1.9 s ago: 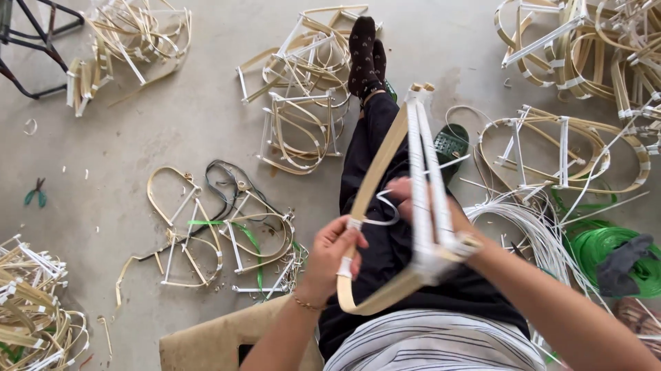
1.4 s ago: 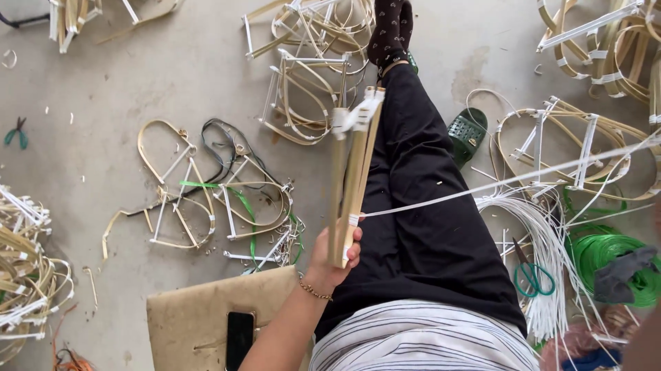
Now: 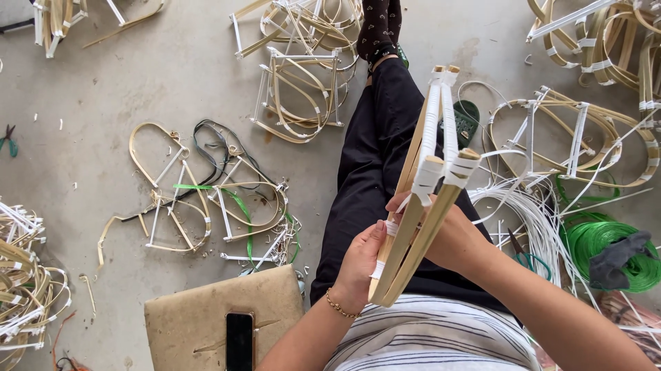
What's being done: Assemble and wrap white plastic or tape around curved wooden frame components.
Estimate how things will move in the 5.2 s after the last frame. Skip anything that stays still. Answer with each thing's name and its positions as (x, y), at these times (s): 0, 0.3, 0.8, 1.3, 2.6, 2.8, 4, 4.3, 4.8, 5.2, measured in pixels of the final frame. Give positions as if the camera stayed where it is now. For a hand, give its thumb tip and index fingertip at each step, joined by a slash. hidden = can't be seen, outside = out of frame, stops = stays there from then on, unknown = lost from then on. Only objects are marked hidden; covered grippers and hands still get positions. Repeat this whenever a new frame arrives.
U-shaped wooden frame with white crossbars: (421, 191) (414, 189) (407, 191) (402, 189) (368, 200) (376, 200) (380, 199) (376, 204) (365, 196) (388, 194)
white plastic strip: (496, 154) (475, 162) (467, 190) (473, 213) (469, 217) (452, 188) (445, 180) (445, 193) (438, 168) (444, 175)
left hand: (379, 221)/(402, 228) (378, 221)/(399, 231) (384, 224)/(397, 233) (383, 219)/(399, 230) (386, 214)/(403, 228) (390, 212)/(407, 227) (388, 212)/(407, 230) (389, 218)/(410, 235) (382, 219)/(394, 223) (380, 210)/(393, 222)
right hand: (392, 225)/(392, 211) (392, 226)/(391, 211) (400, 225)/(396, 213) (398, 224)/(395, 209) (408, 217)/(415, 212) (409, 209)/(415, 203) (409, 216)/(405, 218) (409, 214)/(394, 204) (407, 224)/(413, 227) (405, 222)/(412, 211)

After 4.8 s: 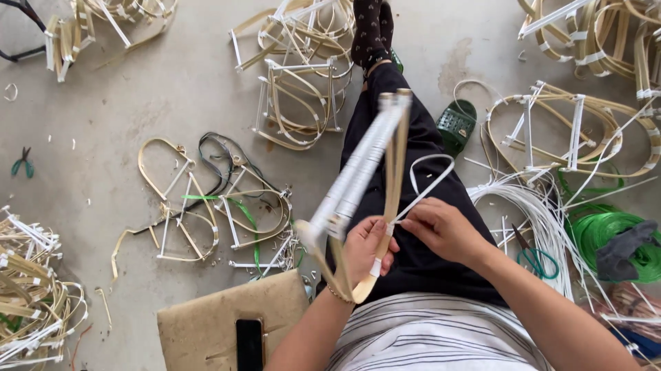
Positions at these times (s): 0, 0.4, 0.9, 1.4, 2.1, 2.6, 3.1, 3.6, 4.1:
U-shaped wooden frame with white crossbars: (364, 201) (386, 198) (411, 182) (428, 181) (319, 166) (343, 172) (352, 188) (353, 166) (371, 180)
white plastic strip: (434, 170) (438, 177) (460, 191) (425, 175) (428, 258) (456, 263) (412, 218) (450, 232) (486, 226)
teal-handled scissors: (532, 256) (532, 256) (532, 256) (532, 256) (532, 256) (532, 256) (532, 256) (551, 259) (557, 252)
left hand: (381, 223)/(393, 227) (379, 215)/(393, 226) (385, 203)/(396, 208) (381, 200)/(392, 205) (347, 191)/(354, 196) (377, 194)/(388, 199) (393, 206)/(403, 214) (399, 206)/(409, 207) (434, 206)/(438, 203)
right hand: (405, 227)/(412, 230) (403, 225)/(409, 213) (398, 220)/(395, 209) (393, 222)/(396, 210) (473, 256)/(476, 270) (397, 252)/(392, 244) (418, 286)/(424, 291) (534, 268)/(542, 246) (548, 267)/(560, 248)

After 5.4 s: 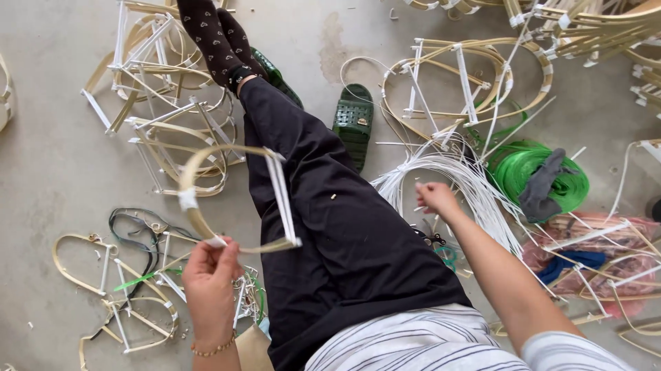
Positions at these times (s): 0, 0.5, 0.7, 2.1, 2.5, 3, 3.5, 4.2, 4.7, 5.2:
U-shaped wooden frame with white crossbars: (240, 201) (236, 214) (249, 208) (254, 261) (282, 238) (280, 318) (288, 315) (282, 317) (308, 314) (301, 301)
white plastic strip: hidden hidden hidden hidden hidden (358, 231) (326, 354) (315, 362) (278, 213) (289, 320)
left hand: (236, 247)/(235, 242) (250, 256)/(253, 253) (263, 258)/(265, 253) (227, 280)/(250, 266) (220, 293)/(244, 290) (263, 332)/(256, 301) (276, 334)/(272, 310) (278, 328)/(273, 301) (289, 332)/(278, 316) (277, 314)/(276, 296)
right hand: (415, 187)/(416, 196) (414, 174)/(412, 182) (413, 169)/(414, 178) (426, 42)/(413, 51) (316, 158)/(308, 156) (329, 253)/(324, 242) (300, 315)/(294, 330) (293, 331)/(285, 339) (289, 268)/(302, 268) (299, 334)/(285, 341)

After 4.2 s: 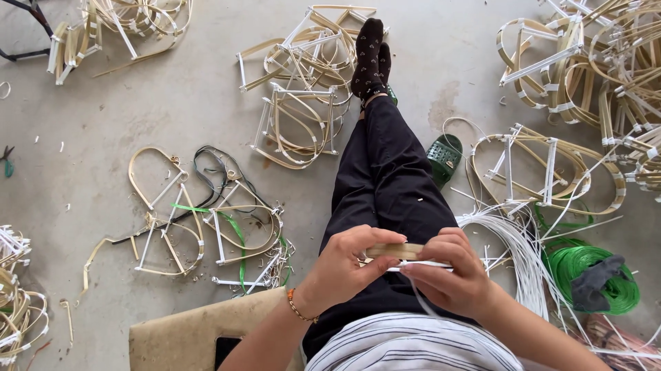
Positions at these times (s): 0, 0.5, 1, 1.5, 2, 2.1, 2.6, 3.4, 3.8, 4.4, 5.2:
U-shaped wooden frame with white crossbars: (405, 256) (431, 261) (421, 253) (416, 255) (428, 265) (429, 261) (424, 257) (408, 252) (416, 255) (420, 260) (387, 201)
white plastic strip: (423, 304) (406, 190) (403, 264) (440, 297) (394, 145) (399, 161) (440, 318) (412, 187) (439, 296) (392, 206) (376, 229)
left hand: (397, 263)/(400, 241) (403, 272)/(404, 252) (397, 255)/(398, 242) (394, 262)/(398, 245) (399, 274)/(404, 251) (397, 270)/(402, 249) (396, 262)/(396, 250) (388, 258)/(391, 240) (395, 263)/(394, 249) (386, 272)/(411, 242) (356, 232)/(366, 229)
right hand: (404, 275)/(409, 270) (394, 238)/(401, 245) (403, 282)/(398, 277) (411, 275)/(417, 271) (386, 232)/(395, 250) (393, 234)/(401, 251) (404, 295)/(412, 285) (412, 246)/(417, 245) (409, 284)/(416, 272) (385, 230)/(400, 245) (402, 233)/(396, 240)

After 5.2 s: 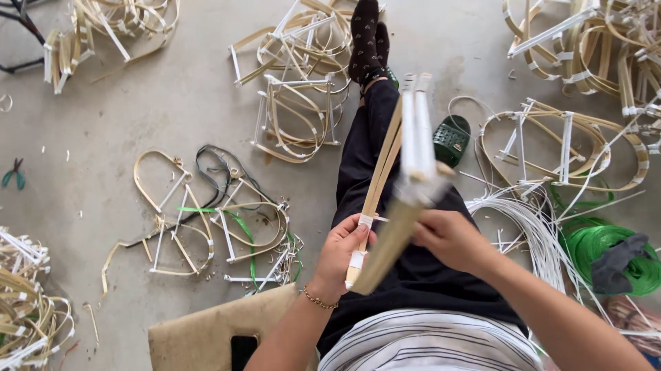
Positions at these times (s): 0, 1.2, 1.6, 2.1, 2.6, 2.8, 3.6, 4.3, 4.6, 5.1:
U-shaped wooden frame with white crossbars: (395, 191) (485, 221) (472, 217) (339, 213) (393, 221) (395, 221) (379, 219) (391, 214) (421, 220) (342, 188)
white plastic strip: (384, 220) (428, 228) (433, 221) (410, 211) (432, 210) (432, 210) (421, 213) (422, 209) (415, 210) (384, 270)
left hand: (363, 224)/(373, 220) (376, 234)/(397, 236) (380, 233)/(397, 235) (372, 238)/(383, 243) (388, 243)/(397, 242) (391, 242)/(400, 240) (387, 238)/(402, 251) (381, 235)/(392, 243) (384, 233)/(396, 240) (369, 221)/(382, 224)
right hand: (411, 224)/(406, 230) (396, 231)/(396, 222) (405, 239)/(405, 233) (432, 246)/(422, 233) (404, 234)/(411, 225) (404, 235)/(412, 226) (411, 231)/(402, 224) (403, 247)/(405, 236) (390, 256)/(393, 242) (414, 294)/(409, 289)

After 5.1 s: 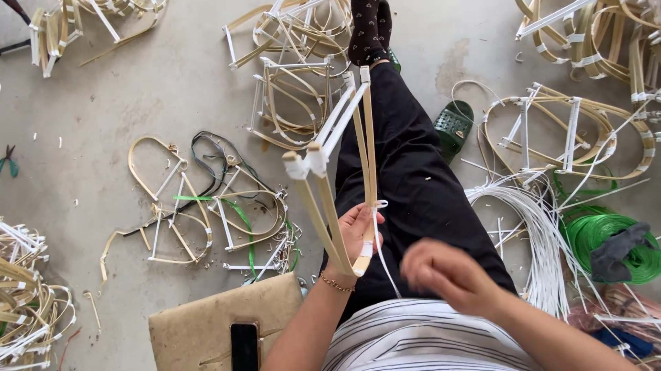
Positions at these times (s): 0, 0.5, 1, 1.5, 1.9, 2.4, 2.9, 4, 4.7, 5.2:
U-shaped wooden frame with white crossbars: (339, 175) (331, 180) (342, 187) (333, 173) (319, 177) (329, 183) (324, 187) (342, 179) (380, 179) (408, 174)
white plastic strip: (382, 258) (393, 266) (415, 264) (420, 276) (406, 281) (420, 286) (428, 286) (462, 261) (424, 197) hidden
teal-handled scissors: hidden hidden (495, 289) (495, 289) (495, 289) (495, 289) hidden (508, 266) (455, 259) (503, 222)
left hand: (366, 208)/(380, 211) (370, 210)/(381, 210) (380, 211)/(386, 219) (371, 216)/(382, 209) (368, 224)/(375, 217) (375, 230)/(384, 224) (375, 231)/(384, 224) (393, 215)/(404, 208) (417, 220)/(428, 217) (379, 219)/(377, 199)
right hand: (413, 282)/(407, 277) (399, 287)/(398, 283) (428, 300)/(431, 302) (483, 304)/(498, 285) (485, 302)/(501, 291) (476, 308)/(486, 283) (469, 306)/(469, 288) (493, 270)/(506, 248) (438, 266)/(445, 237) (494, 239)/(506, 212)

